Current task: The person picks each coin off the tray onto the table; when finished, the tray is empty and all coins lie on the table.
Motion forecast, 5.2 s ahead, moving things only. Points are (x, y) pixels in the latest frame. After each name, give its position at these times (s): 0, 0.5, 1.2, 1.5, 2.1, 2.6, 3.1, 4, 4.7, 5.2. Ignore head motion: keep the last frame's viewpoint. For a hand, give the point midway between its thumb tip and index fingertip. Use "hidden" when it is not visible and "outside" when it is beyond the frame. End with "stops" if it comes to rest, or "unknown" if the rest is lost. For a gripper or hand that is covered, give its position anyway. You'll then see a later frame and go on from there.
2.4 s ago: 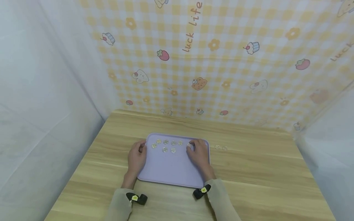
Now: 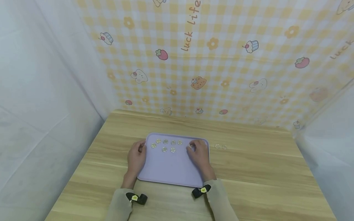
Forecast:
small silver coin: (190, 146) (191, 146) (191, 146) (191, 146) (191, 145) (190, 146) (190, 145) (197, 142) (215, 141) (227, 143)
right hand: (187, 147) (188, 147) (189, 147) (189, 147) (188, 145) (189, 147) (189, 146) (197, 142) (214, 142) (226, 144)

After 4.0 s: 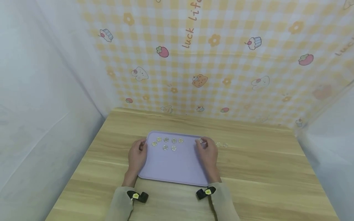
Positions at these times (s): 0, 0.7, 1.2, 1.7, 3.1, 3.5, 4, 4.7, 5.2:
small silver coin: (199, 141) (216, 140) (228, 141) (233, 144) (233, 146) (233, 146) (232, 146) hidden hidden
right hand: (198, 141) (215, 140) (227, 142) (234, 145) (233, 146) (232, 147) (233, 147) (235, 145) (236, 144)

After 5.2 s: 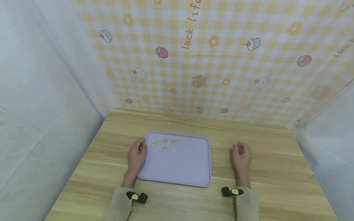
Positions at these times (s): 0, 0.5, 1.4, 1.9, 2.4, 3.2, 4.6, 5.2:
right hand: (236, 144) (234, 143) (222, 144) (211, 145) (199, 146) (188, 143) (178, 141) (179, 143)

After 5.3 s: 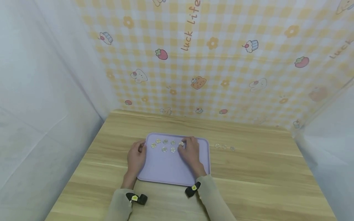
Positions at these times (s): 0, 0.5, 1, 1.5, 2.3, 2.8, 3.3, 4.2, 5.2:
small pale gold coin: (181, 144) (181, 143) (179, 145) (175, 146) (175, 143) (177, 141) (182, 141) (200, 140) (229, 142)
right hand: (179, 144) (179, 143) (178, 146) (174, 147) (172, 147) (175, 143) (180, 143) (198, 141) (229, 142)

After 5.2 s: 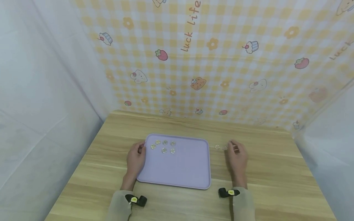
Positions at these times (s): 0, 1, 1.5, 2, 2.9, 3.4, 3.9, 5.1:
small pale gold coin: (229, 142) (240, 149) stops
right hand: (229, 143) (243, 149) (241, 150) (240, 151) (243, 149) (245, 148) (245, 148) (225, 149)

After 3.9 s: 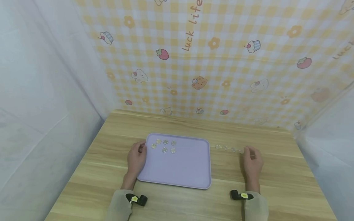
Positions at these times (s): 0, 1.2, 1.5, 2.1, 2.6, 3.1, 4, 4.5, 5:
right hand: (246, 148) (226, 149) (216, 149) (195, 150) (184, 150) (175, 149) (171, 151) stops

